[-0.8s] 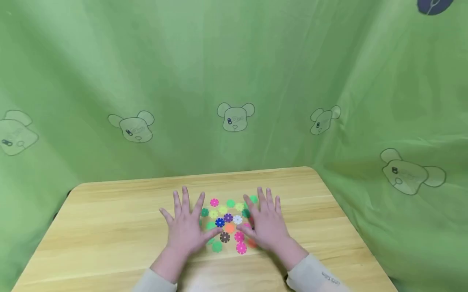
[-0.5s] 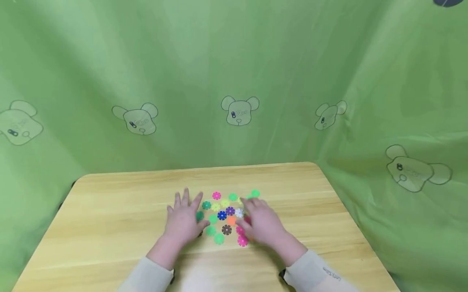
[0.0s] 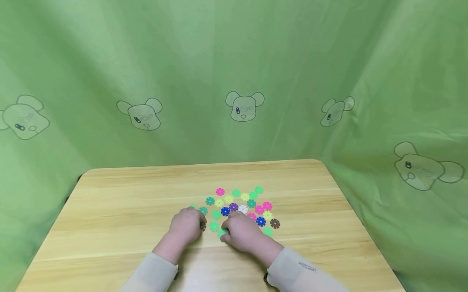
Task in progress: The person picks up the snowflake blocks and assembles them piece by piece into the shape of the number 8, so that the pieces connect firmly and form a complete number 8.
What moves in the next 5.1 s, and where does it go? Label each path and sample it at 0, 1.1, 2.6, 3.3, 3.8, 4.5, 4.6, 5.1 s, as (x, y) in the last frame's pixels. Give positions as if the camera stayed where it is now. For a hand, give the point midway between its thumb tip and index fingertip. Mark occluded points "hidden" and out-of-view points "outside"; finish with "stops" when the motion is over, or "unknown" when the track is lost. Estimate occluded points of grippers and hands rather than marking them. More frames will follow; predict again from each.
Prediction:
brown snowflake block: (203, 225) (202, 228) (221, 219) hidden hidden hidden hidden hidden
light green snowflake block: (222, 234) (225, 236) (226, 219) (226, 213) stops
pink snowflake block: (244, 226) (244, 226) (244, 226) (244, 226) (243, 226) (238, 215) (236, 214) (235, 213)
left hand: (216, 225) (214, 228) (231, 216) (235, 212) stops
right hand: (233, 233) (236, 235) (240, 220) (255, 216) (255, 225) (249, 216) stops

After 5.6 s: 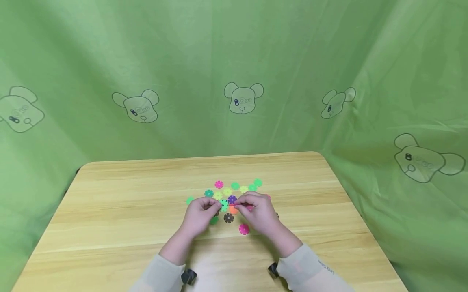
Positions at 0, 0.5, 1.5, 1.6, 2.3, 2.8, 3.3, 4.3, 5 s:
brown snowflake block: hidden hidden (220, 219) (221, 219) (219, 221) hidden hidden (222, 230) (224, 232)
light green snowflake block: (224, 205) (225, 206) (222, 210) (223, 210) (221, 213) hidden hidden (217, 219) (219, 222)
pink snowflake block: (244, 229) (244, 229) (244, 228) (244, 228) (238, 211) (236, 206) (234, 208) (221, 202) (225, 204)
orange snowflake block: hidden hidden hidden hidden hidden (254, 225) (254, 225) (255, 223) (245, 213)
right hand: (245, 204) (244, 206) (252, 227) (253, 227) (250, 210) (250, 204) (248, 205) (265, 221) (255, 211)

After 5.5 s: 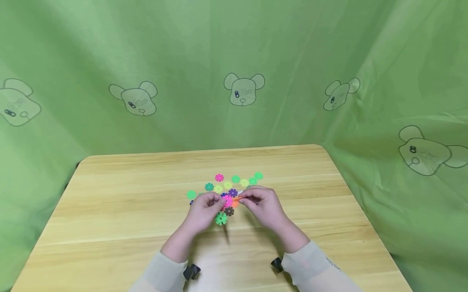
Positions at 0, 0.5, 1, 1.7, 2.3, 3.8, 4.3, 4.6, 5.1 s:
brown snowflake block: (225, 230) (220, 231) (222, 231) (237, 224) (233, 228) (220, 237) (241, 227) (240, 235) (241, 235)
light green snowflake block: (222, 219) (220, 221) (220, 221) (229, 219) (226, 220) (220, 229) (232, 226) (230, 232) (232, 232)
pink snowflake block: hidden hidden (226, 212) (225, 211) (224, 213) hidden (227, 221) (226, 224) (227, 225)
pink snowflake block: (227, 201) (229, 204) (229, 205) (225, 203) (225, 207) (228, 216) (221, 214) stops
orange snowflake block: (236, 200) (236, 202) (234, 202) (227, 196) hidden (232, 208) (221, 206) stops
blue snowflake block: hidden hidden hidden (260, 206) (254, 206) (240, 208) (224, 197) (227, 199) (227, 199)
light green snowflake block: hidden hidden hidden (268, 218) (268, 218) (268, 218) (268, 218) (268, 217) (257, 210)
left hand: (237, 201) (237, 204) (238, 203) (236, 197) (237, 199) (243, 209) (234, 200) stops
right hand: (250, 198) (248, 201) (247, 202) (272, 206) (266, 206) (250, 204) (273, 206) (278, 216) (269, 211)

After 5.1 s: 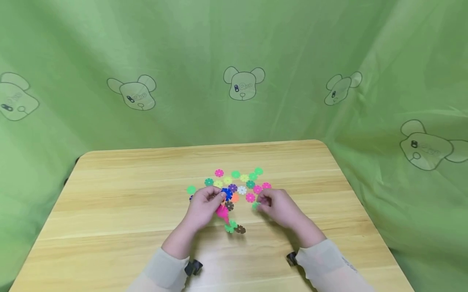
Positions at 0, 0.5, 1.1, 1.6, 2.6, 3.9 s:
brown snowflake block: (241, 230) (244, 231) (249, 229) (241, 237) (252, 226) (231, 227)
light green snowflake block: (231, 226) (234, 228) (239, 228) (231, 233) (242, 226) (224, 224)
light green snowflake block: (257, 205) (242, 196) (240, 194) (239, 194) (230, 191) (236, 195)
brown snowflake block: hidden hidden hidden hidden (272, 204) (246, 193)
right hand: (268, 206) (254, 196) (254, 193) (252, 194) (279, 193) (259, 190)

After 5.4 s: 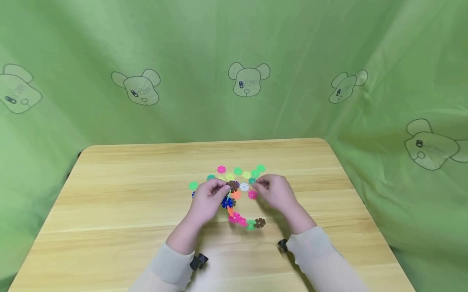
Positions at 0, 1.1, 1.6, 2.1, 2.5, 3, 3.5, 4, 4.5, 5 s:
brown snowflake block: (260, 223) (260, 231) (255, 239) (252, 241) (268, 217) (269, 213) (257, 226) (247, 228) (243, 234) (274, 216)
light green snowflake block: (251, 225) (250, 232) (244, 238) (242, 240) (261, 221) (263, 217) (249, 227) (239, 229) (234, 234) (268, 223)
pink snowflake block: (242, 222) (241, 228) (238, 234) (236, 235) (252, 222) (254, 218) (241, 224) (232, 227) (227, 230) (259, 226)
pink snowflake block: (235, 218) (234, 223) (231, 227) (229, 229) (243, 220) (245, 217) (234, 221) (226, 222) (221, 224) (249, 227)
orange snowflake block: (231, 211) (230, 215) (228, 219) (227, 221) (236, 216) (238, 213) (229, 215) (222, 217) (232, 220) (241, 224)
blue snowflake block: (227, 203) (227, 206) (226, 209) (226, 211) (230, 208) (230, 207) (225, 206) (222, 208) (228, 213) (233, 219)
light green snowflake block: (227, 195) (229, 198) (230, 201) (229, 203) (228, 201) (228, 200) (226, 201) (227, 205) (229, 208) (230, 211)
brown snowflake block: (233, 187) (233, 188) (235, 192) (236, 195) (230, 194) (229, 192) (230, 200) stops
pink snowflake block: (252, 195) (246, 185) (243, 190) (241, 193) (230, 187) (230, 186) (236, 189) (236, 192) (237, 194) hidden
pink snowflake block: (260, 186) (260, 186) (260, 186) (260, 186) (260, 186) (259, 189) (248, 184) (246, 189) (244, 191) (233, 187)
right hand: (263, 184) (259, 185) (256, 190) (254, 193) (271, 180) (270, 188) (262, 182) (258, 187) (255, 188) unknown

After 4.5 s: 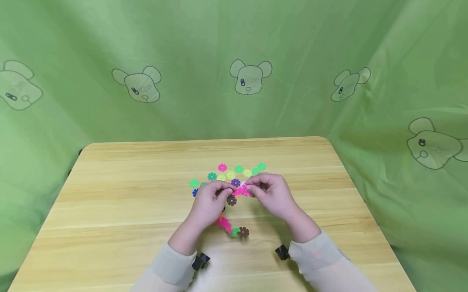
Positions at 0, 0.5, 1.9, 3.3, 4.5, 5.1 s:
brown snowflake block: (244, 232) (275, 215) (269, 221) (271, 207) (264, 218) (260, 220)
light green snowflake block: (235, 232) (269, 221) (262, 226) (266, 212) (257, 223) (254, 225)
pink snowflake block: (228, 228) (260, 224) (254, 228) (258, 216) (250, 225) (247, 228)
pink snowflake block: (222, 222) (250, 225) (244, 228) (251, 217) (242, 225) (240, 228)
orange snowflake block: (233, 218) (242, 222) (237, 224) (243, 216) (234, 223) (232, 227)
blue snowflake block: (229, 212) (234, 217) (230, 219) (234, 214) (227, 218) (225, 223)
pink snowflake block: (238, 192) hidden hidden (227, 194) (231, 196) hidden
pink snowflake block: (245, 190) (234, 185) (236, 187) hidden hidden hidden
yellow snowflake block: (269, 191) (269, 191) (245, 185) (234, 186) (238, 189) hidden
pink snowflake block: hidden (270, 182) hidden (268, 185) (246, 186) (242, 194)

